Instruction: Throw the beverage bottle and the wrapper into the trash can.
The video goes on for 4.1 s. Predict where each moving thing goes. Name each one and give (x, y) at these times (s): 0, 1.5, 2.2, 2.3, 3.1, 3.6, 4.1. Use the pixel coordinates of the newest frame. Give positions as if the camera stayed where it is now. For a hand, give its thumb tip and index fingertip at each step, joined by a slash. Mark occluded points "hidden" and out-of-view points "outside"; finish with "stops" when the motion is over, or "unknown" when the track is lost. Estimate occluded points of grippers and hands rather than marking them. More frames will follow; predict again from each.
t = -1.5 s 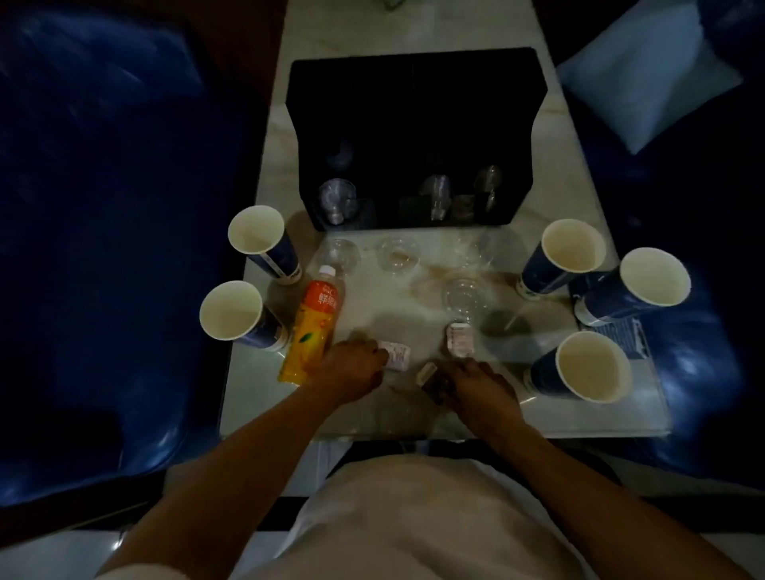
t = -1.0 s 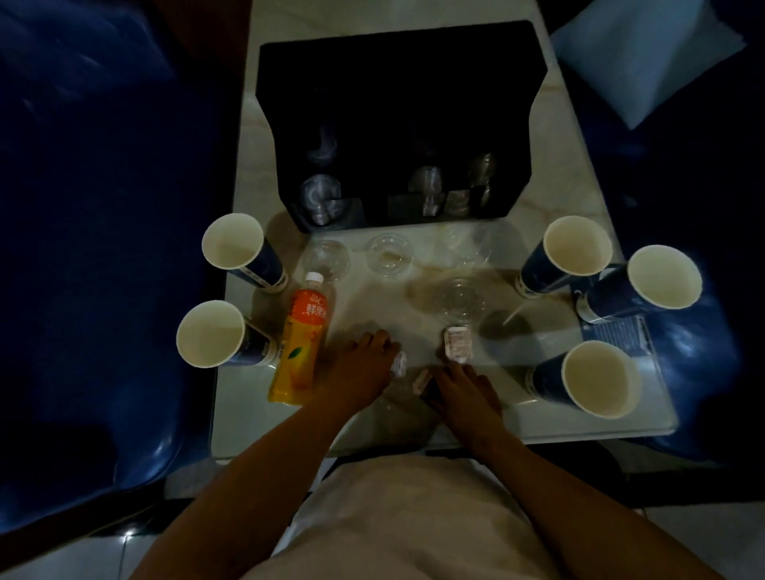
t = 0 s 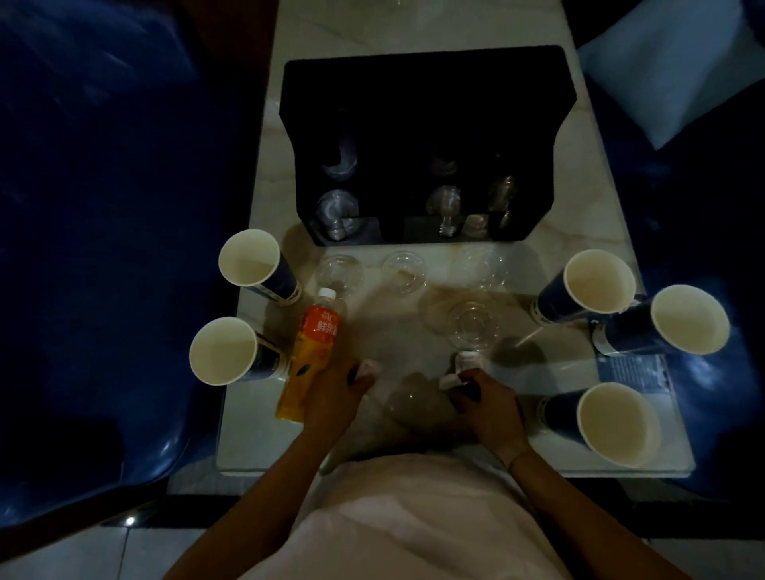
orange juice bottle: (310, 355) (352, 374) (419, 459) (434, 475) (546, 562) (532, 527) (529, 507)
small white wrapper: (368, 370) (364, 368) (436, 465) (454, 485) outside (579, 556) (570, 524)
dark wrapper with white end: (455, 386) (450, 406) (493, 510) (514, 537) outside outside (578, 566)
white and pink wrapper: (469, 361) (459, 389) (509, 491) (531, 517) outside outside (587, 566)
left hand: (369, 370)/(361, 366) (369, 370)/(344, 345) (446, 473)/(431, 414) (466, 493)/(450, 429) outside/(606, 567) (583, 561)/(580, 527) (573, 527)/(563, 508)
right hand: (450, 385)/(452, 377) (453, 394)/(462, 386) (506, 516)/(521, 501) (522, 540)/(540, 525) outside outside (592, 570)/(594, 568)

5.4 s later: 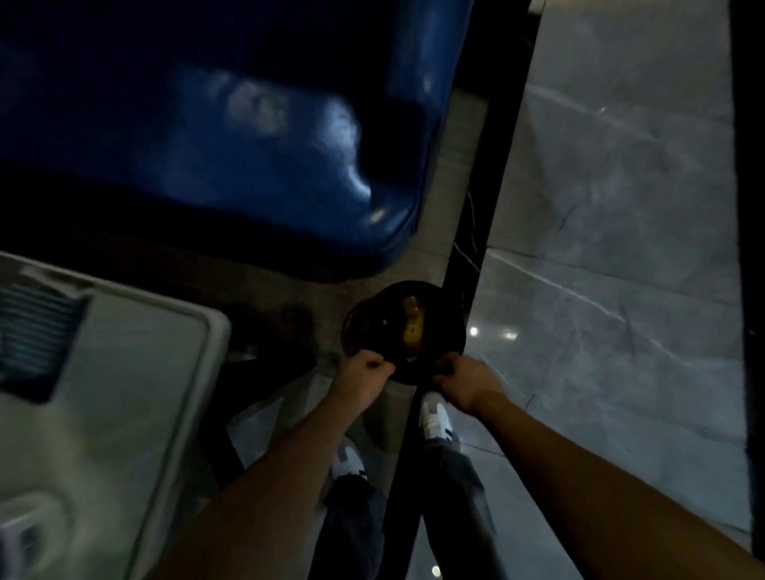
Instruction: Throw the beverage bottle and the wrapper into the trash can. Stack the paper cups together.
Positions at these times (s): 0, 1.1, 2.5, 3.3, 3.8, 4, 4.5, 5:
blue paper cup: (24, 538) (24, 538) (24, 538) (3, 525) outside outside outside outside
left hand: (389, 367)/(386, 368) outside unknown
right hand: (434, 375)/(433, 364) outside unknown

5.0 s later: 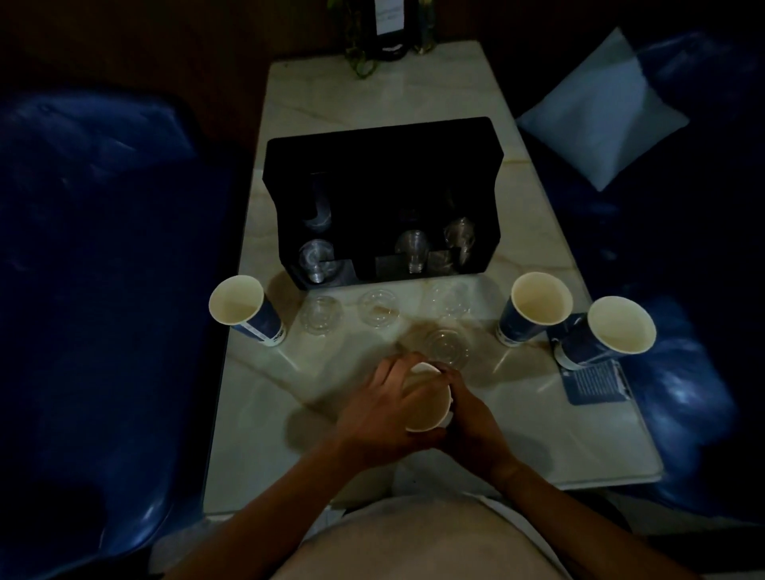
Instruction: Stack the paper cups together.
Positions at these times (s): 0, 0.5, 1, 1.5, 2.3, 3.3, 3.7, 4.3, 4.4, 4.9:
blue paper cup: (443, 416) (444, 415) (424, 408) (422, 405) (427, 413) (431, 408) (422, 406) (413, 402) stops
blue paper cup: (246, 309) (246, 309) (246, 309) (260, 315) (393, 365) (417, 393) (414, 397) (408, 399) stops
blue paper cup: (605, 332) (605, 332) (605, 332) (605, 332) (605, 332) (605, 332) (605, 332) (605, 332) (605, 332) (585, 337)
left hand: (447, 431)/(445, 374) (438, 426)/(432, 363) (287, 316)/(278, 271) (265, 327)/(268, 285) (403, 399)/(428, 335) (440, 426)/(438, 366) (441, 430)/(440, 367) (540, 332)/(544, 297) (546, 326)/(559, 284) (550, 338)/(574, 284)
right hand: (406, 433)/(428, 363) (402, 437)/(422, 367) (396, 436)/(414, 361) (395, 434)/(413, 359) (394, 431)/(415, 360) (397, 433)/(421, 361) (411, 432)/(422, 371) (593, 363)/(592, 335) (602, 348)/(610, 310) (580, 345)/(592, 293)

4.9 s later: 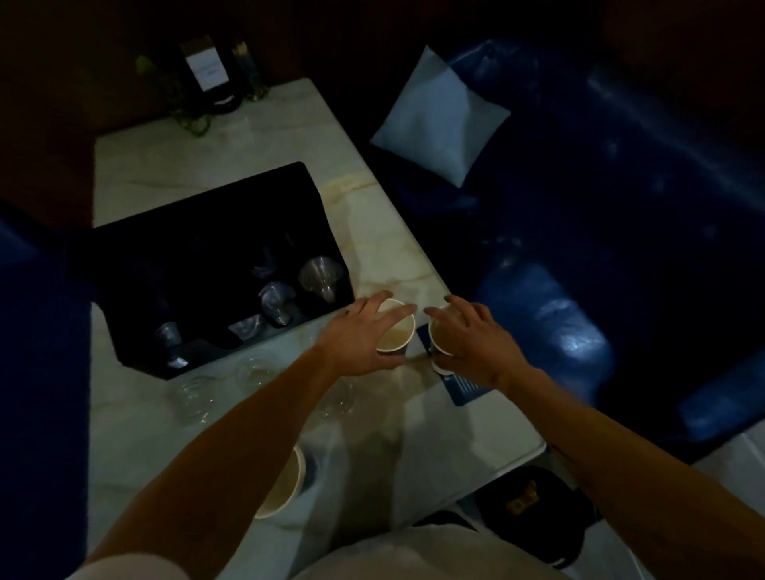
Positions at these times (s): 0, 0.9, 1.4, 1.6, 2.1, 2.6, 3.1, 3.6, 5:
blue paper cup: (285, 481) (285, 481) (285, 481) (285, 481) (285, 481) (285, 481) (265, 486) (260, 492) (282, 467)
blue paper cup: (393, 329) (322, 357) (224, 439) (239, 451) (282, 457) (291, 457) (282, 464) (275, 470) hidden
blue paper cup: (449, 341) (415, 386) (371, 418) (367, 422) (367, 423) (370, 424) (327, 390) (284, 442) (307, 426)
left hand: (404, 360)/(411, 303) (321, 378)/(304, 310) (211, 483)/(182, 393) (233, 507)/(211, 416) (295, 506)/(278, 430) (306, 499)/(285, 429) (300, 521)/(248, 424) (300, 516)/(245, 435) (315, 489)/(284, 439)
right hand: (433, 358)/(429, 305) (387, 427)/(384, 370) (348, 472)/(330, 414) (342, 479)/(323, 419) (340, 475)/(322, 417) (341, 476)/(325, 418) (272, 444)/(260, 369) (223, 519)/(198, 439) (269, 485)/(255, 416)

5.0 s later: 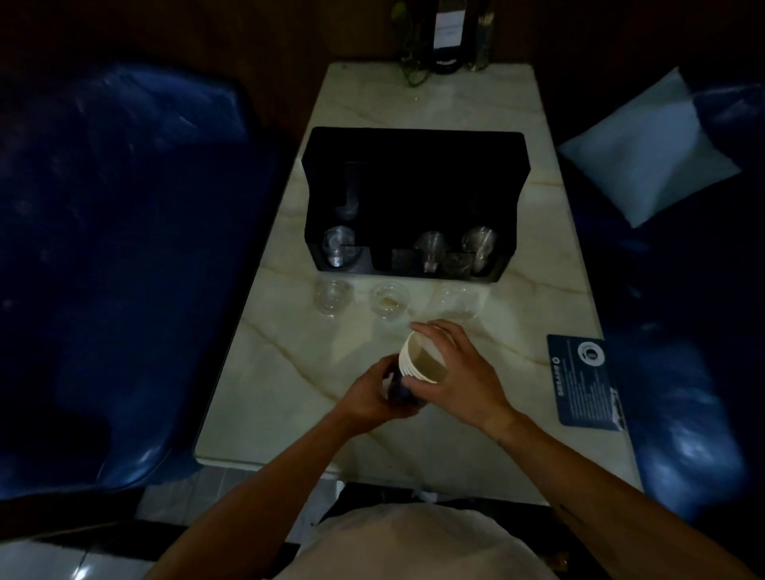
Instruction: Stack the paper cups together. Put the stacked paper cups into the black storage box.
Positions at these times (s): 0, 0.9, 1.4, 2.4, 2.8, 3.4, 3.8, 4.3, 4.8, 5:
blue paper cup: (406, 377) (403, 357) (335, 290) (295, 97) (297, 70) (319, 104) (331, 152) (339, 171) (342, 180) (337, 171)
blue paper cup: (422, 361) (473, 349) (403, 292) hidden hidden hidden hidden hidden hidden hidden
left hand: (422, 410)/(410, 358) (368, 363)/(363, 341) (298, 289)/(291, 267) (273, 61)/(273, 31) (286, 33)/(282, 1) (324, 80)/(329, 46) (332, 145)/(345, 113) (339, 169)/(351, 146) (338, 178)/(352, 151) (337, 165)/(346, 135)
right hand: (403, 381)/(412, 323) (453, 333)/(454, 310) (387, 284)/(393, 264) (373, 137)/(391, 120) (376, 150)/(392, 128) stops

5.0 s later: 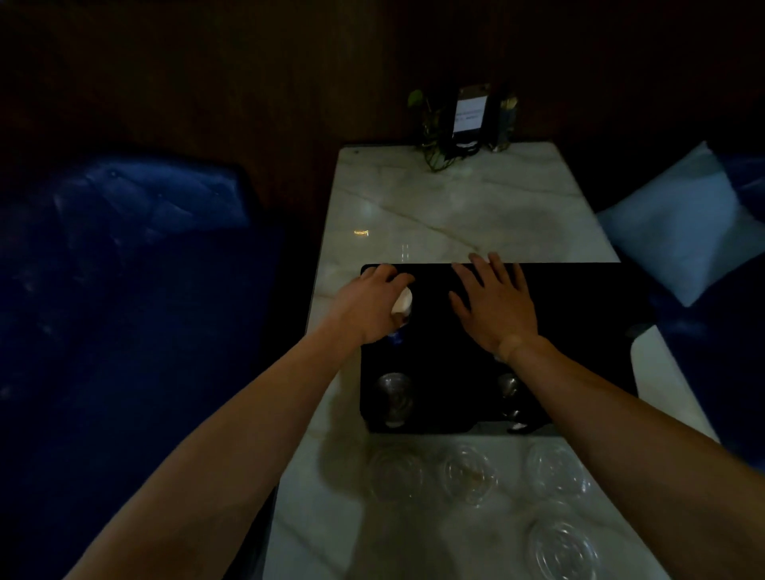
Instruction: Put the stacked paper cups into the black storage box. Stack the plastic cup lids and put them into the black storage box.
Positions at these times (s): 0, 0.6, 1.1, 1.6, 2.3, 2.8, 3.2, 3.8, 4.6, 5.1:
clear plastic cup lid: (396, 474) (396, 474) (396, 474) (396, 474) (399, 483) (496, 498) (570, 480) (580, 476) (565, 492) (525, 507)
clear plastic cup lid: (467, 475) (467, 475) (467, 475) (467, 475) (482, 496) (567, 549) (574, 556) (576, 564) outside (554, 546)
clear plastic cup lid: (558, 470) (558, 470) (558, 470) (558, 470) (558, 470) (558, 470) (558, 470) (562, 475) (547, 489) (508, 505)
clear plastic cup lid: (563, 549) (563, 549) (563, 549) (563, 549) (563, 549) (563, 549) (563, 549) (571, 567) outside (551, 548)
left hand: (402, 318)/(409, 276) (384, 505)/(382, 493) (393, 521)/(393, 475) (414, 522)/(409, 459) (419, 528)/(408, 471) (502, 524)/(486, 467) (559, 505)/(551, 447) (574, 513)/(571, 460) (562, 526)/(554, 471) (528, 546)/(501, 484)
right hand: (453, 293)/(459, 264) (465, 540)/(459, 515) (469, 515)/(469, 467) (449, 514)/(450, 449) (465, 542)/(465, 477) outside/(560, 512) outside/(563, 514) outside/(566, 526) outside/(585, 540) outside/(550, 513)

